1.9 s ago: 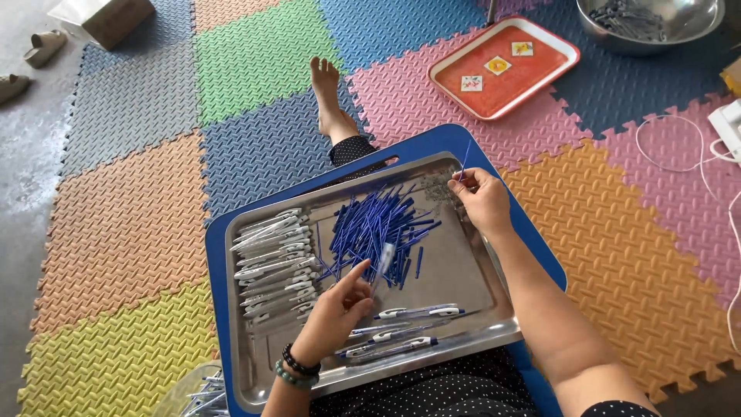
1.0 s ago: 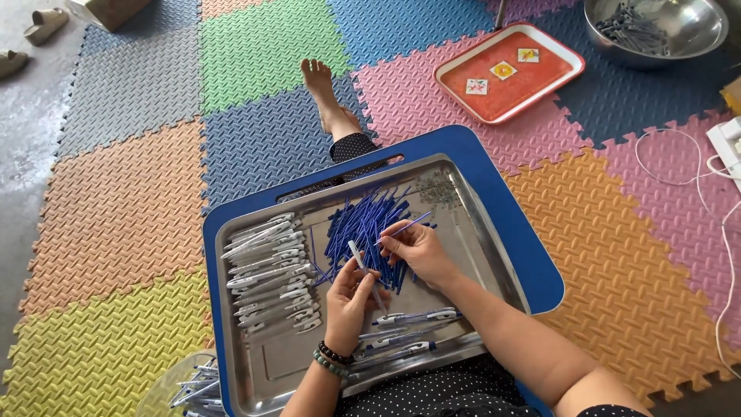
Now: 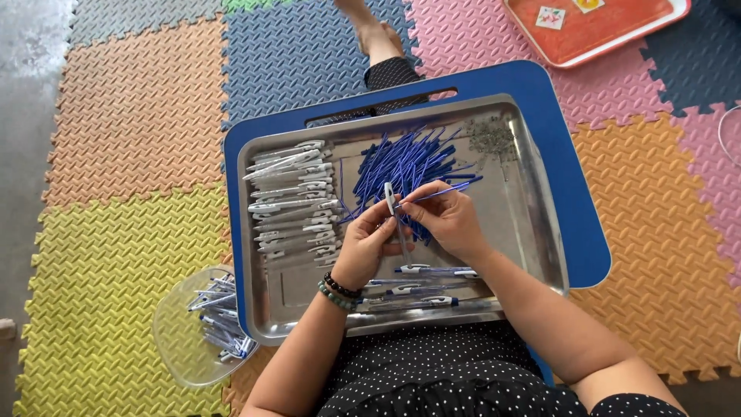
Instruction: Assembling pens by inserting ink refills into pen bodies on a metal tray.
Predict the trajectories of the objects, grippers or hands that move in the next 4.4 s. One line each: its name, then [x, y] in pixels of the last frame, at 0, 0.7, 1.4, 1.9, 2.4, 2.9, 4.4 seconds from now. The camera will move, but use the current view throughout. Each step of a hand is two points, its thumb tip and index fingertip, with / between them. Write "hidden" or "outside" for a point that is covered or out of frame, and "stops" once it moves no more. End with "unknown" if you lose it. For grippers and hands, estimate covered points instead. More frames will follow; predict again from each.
clear pen body with white clip: [396, 218] [401, 215] [397, 224] [396, 232] [407, 247] [410, 252] [413, 252]
left hand: [393, 219]/[396, 198] [397, 211]/[396, 190] [397, 220]/[401, 202] [396, 228]/[399, 199] [412, 240]/[417, 216] [414, 245]/[422, 221] [410, 246]/[412, 200]
right hand: [405, 210]/[409, 204] [399, 207]/[405, 201] [413, 208]/[412, 198] [420, 198]/[433, 155] [418, 203]/[419, 198] [430, 193]/[420, 196] [416, 201]/[406, 200]

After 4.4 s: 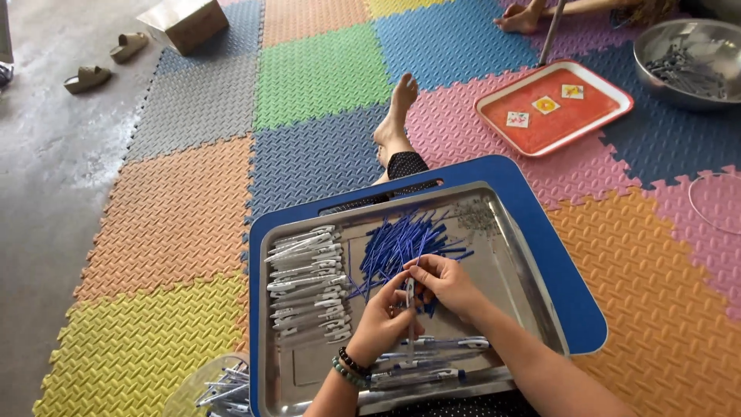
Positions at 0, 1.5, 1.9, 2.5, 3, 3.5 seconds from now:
clear pen body with white clip: [411, 314] [365, 305] [283, 269] [294, 255] stops
blue ink refill: hidden [467, 206] [500, 206] [484, 216] [499, 208] [503, 208]
left hand: [410, 314]/[410, 271] [357, 285]/[348, 253] [285, 265]/[278, 247] [331, 293]/[334, 287] [404, 353]/[403, 337] [381, 362]/[377, 355]
right hand: [413, 271]/[404, 270] [461, 227]/[461, 220] [471, 238]/[470, 234] [477, 223]/[479, 220] [486, 225]/[487, 221] [491, 225]/[491, 221]

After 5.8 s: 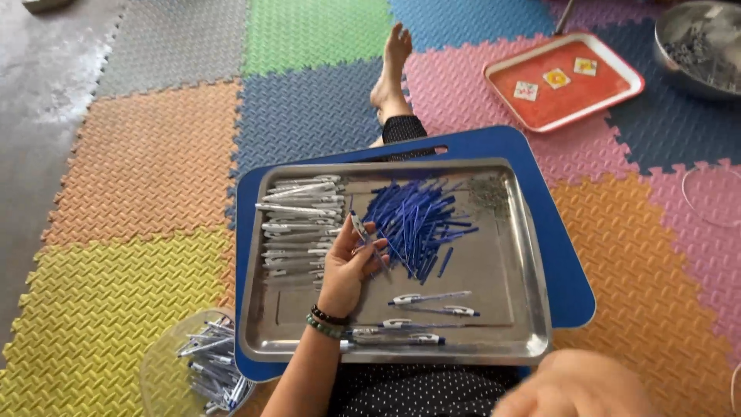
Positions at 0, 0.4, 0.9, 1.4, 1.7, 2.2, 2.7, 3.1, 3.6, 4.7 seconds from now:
clear pen body with white clip: [369, 243] [379, 247] [386, 255] [386, 255] [385, 255] [402, 278] [399, 282] [400, 292] [390, 286] [328, 232]
blue ink refill: hidden [421, 220] [415, 232] [418, 248] hidden hidden hidden hidden hidden hidden
blue ink refill: hidden hidden hidden hidden hidden hidden hidden [439, 223] [445, 207] [531, 192]
left hand: [368, 245]/[355, 214] [382, 252]/[369, 221] [387, 256]/[377, 227] [389, 257]/[375, 228] [386, 256]/[376, 227] [402, 281]/[401, 250] [399, 284]/[405, 254] [400, 293]/[408, 251] [391, 286]/[398, 243] [316, 223]/[302, 204]
right hand: outside [400, 233]/[402, 226] [389, 246]/[391, 239] [386, 249]/[385, 243] [399, 237]/[413, 198] [406, 221]/[410, 233] [411, 225]/[411, 234] [467, 189]/[454, 188] [450, 197]/[443, 200] [516, 193]/[522, 192]

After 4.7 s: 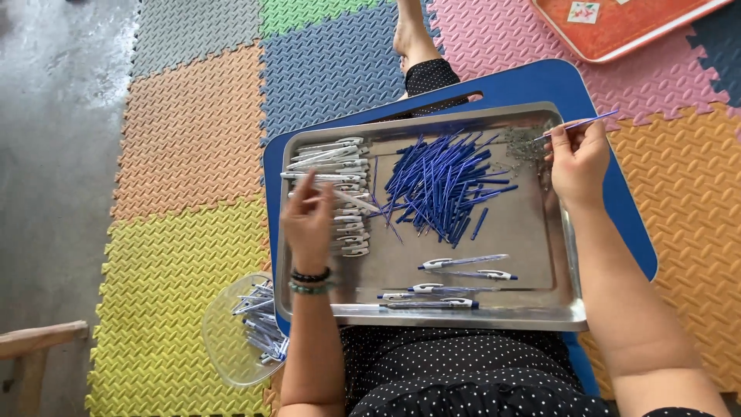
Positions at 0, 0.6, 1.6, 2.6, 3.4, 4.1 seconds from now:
clear pen body with white clip: [464, 261] [464, 261] [464, 261] [466, 252] [411, 233] [416, 239]
blue ink refill: [575, 126] [579, 121] [573, 105] [574, 104] [457, 195] [459, 201]
left hand: [331, 190]/[315, 172] [293, 174]/[281, 166] [353, 188]/[330, 163] [433, 269]/[429, 256] [393, 209]/[400, 196] [398, 215]/[403, 203]
right hand: [556, 130]/[565, 128] [557, 125]/[563, 125] [557, 108]/[558, 105] [560, 106]/[554, 107] [423, 214]/[427, 208] [416, 230]/[415, 226]

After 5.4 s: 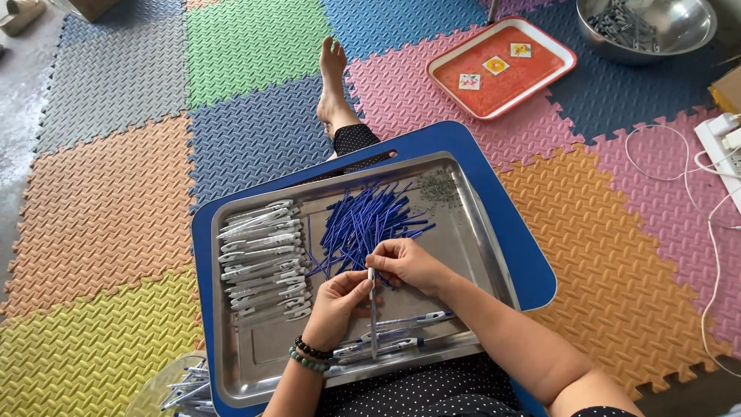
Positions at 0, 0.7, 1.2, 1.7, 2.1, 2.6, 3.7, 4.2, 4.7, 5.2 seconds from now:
clear pen body with white clip: [373, 308] [358, 308] [353, 297] [352, 313] [345, 305] [268, 273] [266, 278] hidden hidden hidden
clear pen body with white clip: [415, 319] [415, 319] [415, 319] [415, 319] [415, 319] [415, 319] [415, 319] [415, 319] [415, 319] [412, 297]
blue ink refill: hidden hidden hidden [374, 248] [382, 236] [475, 183] hidden hidden hidden [399, 200]
rectangular metal tray: [359, 276] [359, 276] [359, 276] [359, 276] [359, 276] [359, 276] [360, 260] [367, 264] stops
left hand: [367, 285]/[373, 277] [349, 271]/[357, 260] [350, 273]/[360, 267] [350, 278]/[359, 270] [343, 272]/[351, 264] [231, 269]/[224, 271] [321, 387]/[324, 366] [325, 303]/[318, 283] [334, 281]/[315, 261] [413, 304]/[414, 299]
right hand: [369, 260]/[371, 267] [372, 245]/[373, 229] [365, 263]/[363, 276] [379, 240]/[372, 246] [385, 230]/[381, 235] [461, 190]/[463, 191] unknown

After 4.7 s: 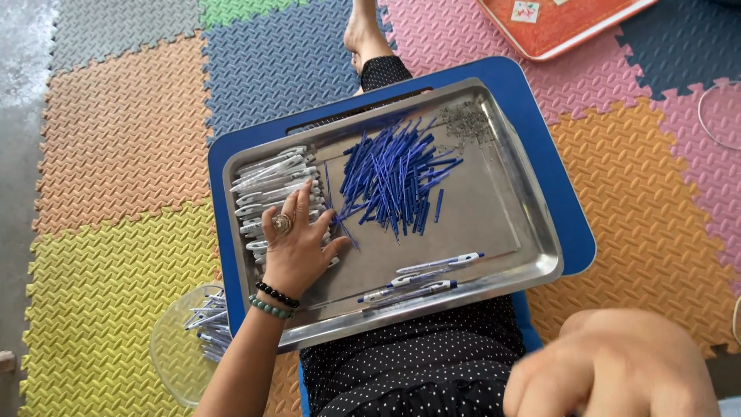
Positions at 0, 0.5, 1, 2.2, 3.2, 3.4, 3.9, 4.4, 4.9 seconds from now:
clear pen body with white clip: [440, 263] [441, 266] [363, 220] [365, 229] [381, 251] [379, 248] [362, 255] [353, 257] [357, 261]
blue ink refill: hidden [431, 153] [422, 174] [406, 179] hidden hidden hidden hidden hidden
blue ink refill: hidden hidden hidden hidden hidden hidden hidden [401, 195] [418, 175]
left hand: [351, 235]/[332, 213] [433, 264]/[434, 258] [371, 225]/[368, 198] [378, 226]/[372, 204] [389, 249]/[391, 219] [387, 243]/[384, 207] [368, 232]/[377, 224] [364, 229]/[371, 224] [373, 232]/[379, 223]

